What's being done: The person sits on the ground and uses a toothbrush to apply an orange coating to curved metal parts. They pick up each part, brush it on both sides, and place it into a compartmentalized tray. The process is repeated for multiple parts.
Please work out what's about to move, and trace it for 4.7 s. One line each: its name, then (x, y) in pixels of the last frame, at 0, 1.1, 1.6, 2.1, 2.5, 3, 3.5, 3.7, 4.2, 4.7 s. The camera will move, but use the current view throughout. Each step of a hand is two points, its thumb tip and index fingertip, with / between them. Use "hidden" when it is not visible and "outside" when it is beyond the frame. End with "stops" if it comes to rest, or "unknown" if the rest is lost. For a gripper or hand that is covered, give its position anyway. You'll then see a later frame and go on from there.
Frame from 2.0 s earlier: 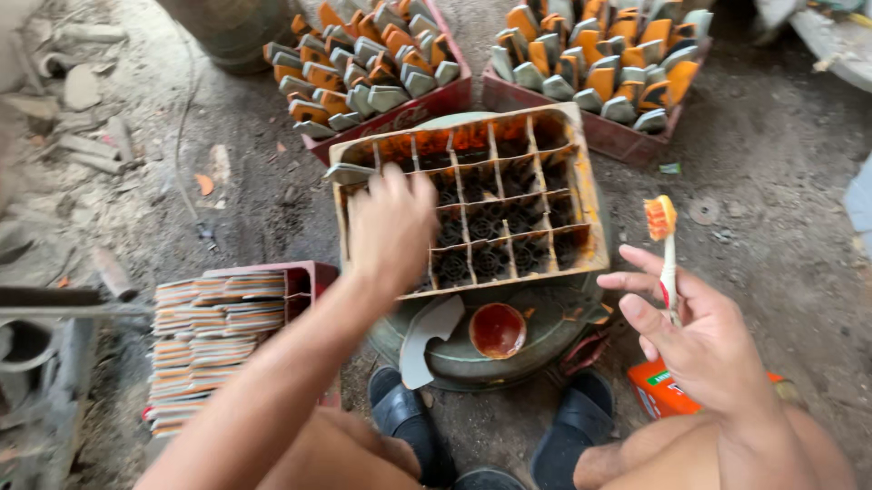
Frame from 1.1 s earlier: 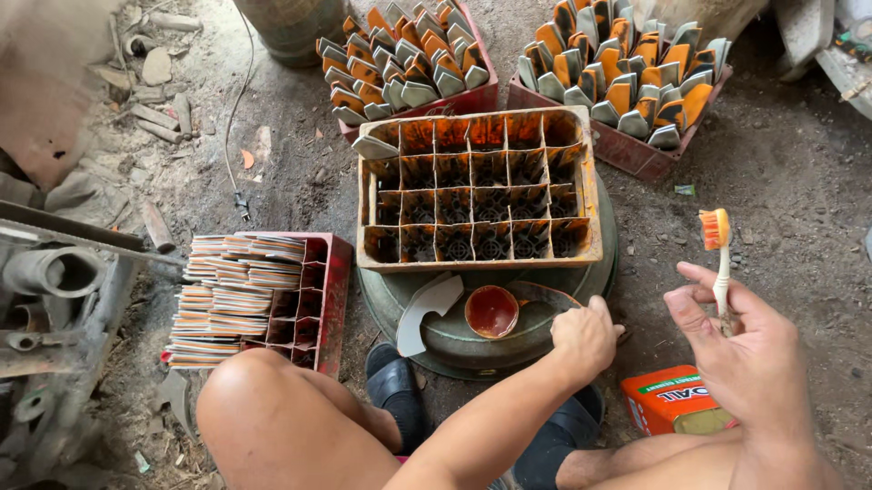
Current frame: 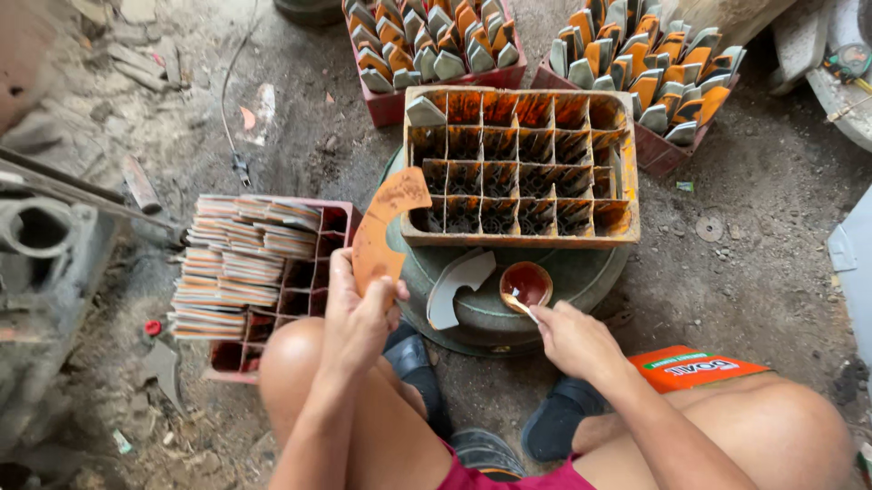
white and red toothbrush: (529, 312) (564, 226) (600, 201) (550, 231) (545, 228) (596, 249) (589, 247) (565, 284) (610, 243) (593, 267)
curved orange and dark metal part: (377, 231) (514, 235) (530, 220) (517, 214) (508, 214) (531, 273) (523, 268) (531, 275) (551, 292) (550, 302)
left hand: (385, 272)/(377, 254) (494, 279)/(492, 260) (494, 280)/(492, 256) (485, 275)/(479, 253) (478, 276)/(471, 256) (470, 307)/(468, 255) (452, 307)/(458, 250) (459, 312)/(471, 258) (452, 325)/(476, 271) (449, 318)/(479, 275)
right hand: (542, 321)/(534, 306) (565, 247)/(566, 217) (594, 229)/(603, 196) (565, 253)/(567, 216) (558, 264)/(561, 231) (620, 274)/(612, 243) (607, 277)/(596, 244) (589, 308)/(570, 282) (637, 269)/(627, 242) (621, 291)/(605, 263)

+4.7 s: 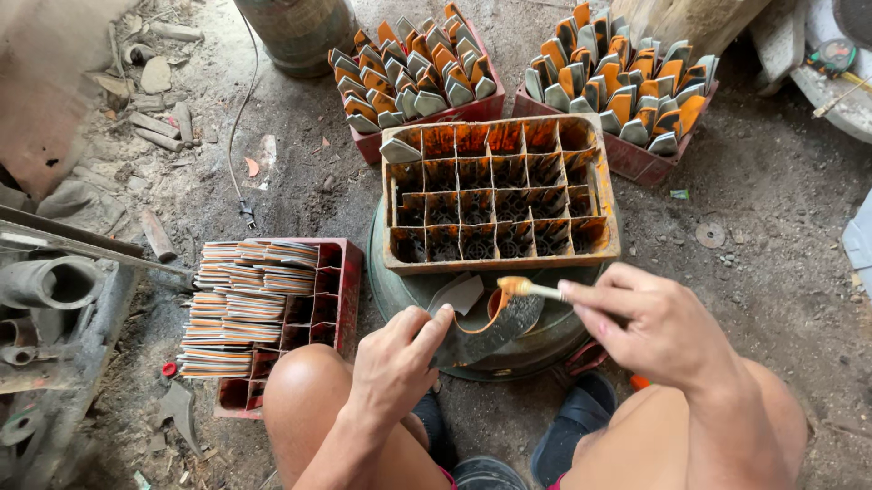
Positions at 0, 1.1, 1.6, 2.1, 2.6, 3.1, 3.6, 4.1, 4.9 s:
white and red toothbrush: (553, 293) (586, 263) (461, 356) (523, 283) (548, 258) (525, 322) (516, 319) (551, 257) (528, 295)
curved orange and dark metal part: (496, 332) (495, 334) (470, 361) (488, 317) (499, 288) (392, 266) (420, 269) (483, 305) (485, 314)
left hand: (427, 352)/(448, 308) (426, 358)/(444, 311) (447, 348)/(456, 310) (483, 352)/(454, 297) (507, 352)/(509, 315) (410, 303)/(413, 282) (426, 297)/(439, 280) (468, 350)/(500, 327) (469, 361)/(499, 341)
right hand: (583, 314)/(563, 288) (587, 288)/(590, 243) (473, 392)/(491, 348) (486, 343)/(511, 307) (528, 296)/(551, 268) (534, 332)/(537, 325) (540, 330)/(526, 333) (560, 286)/(550, 256) (552, 318)/(533, 284)

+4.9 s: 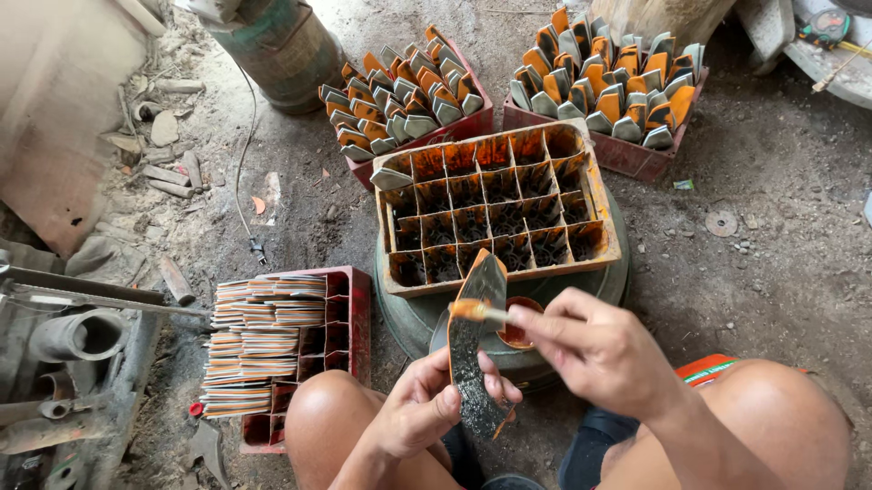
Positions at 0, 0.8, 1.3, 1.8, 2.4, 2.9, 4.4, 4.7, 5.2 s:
white and red toothbrush: (507, 317) (543, 290) (525, 338) (509, 327) (539, 287) (534, 294) (502, 284) (496, 292) (495, 305)
curved orange and dark metal part: (467, 340) (452, 343) (459, 338) (454, 342) (479, 316) (467, 309) (456, 304) (455, 304) (463, 312)
left hand: (453, 390)/(485, 364) (427, 388)/(468, 369) (436, 385)/(474, 356) (435, 390)/(471, 358) (457, 373)/(457, 337) (445, 359)/(444, 329) (442, 356)/(433, 323) stops
right hand: (534, 337)/(510, 306) (576, 321)/(551, 297) (563, 355)/(533, 335) (541, 340)/(518, 311) (566, 310)/(550, 285) (550, 324)/(532, 302) (514, 311)/(497, 283) (506, 320)/(492, 296) (521, 322)/(499, 304)

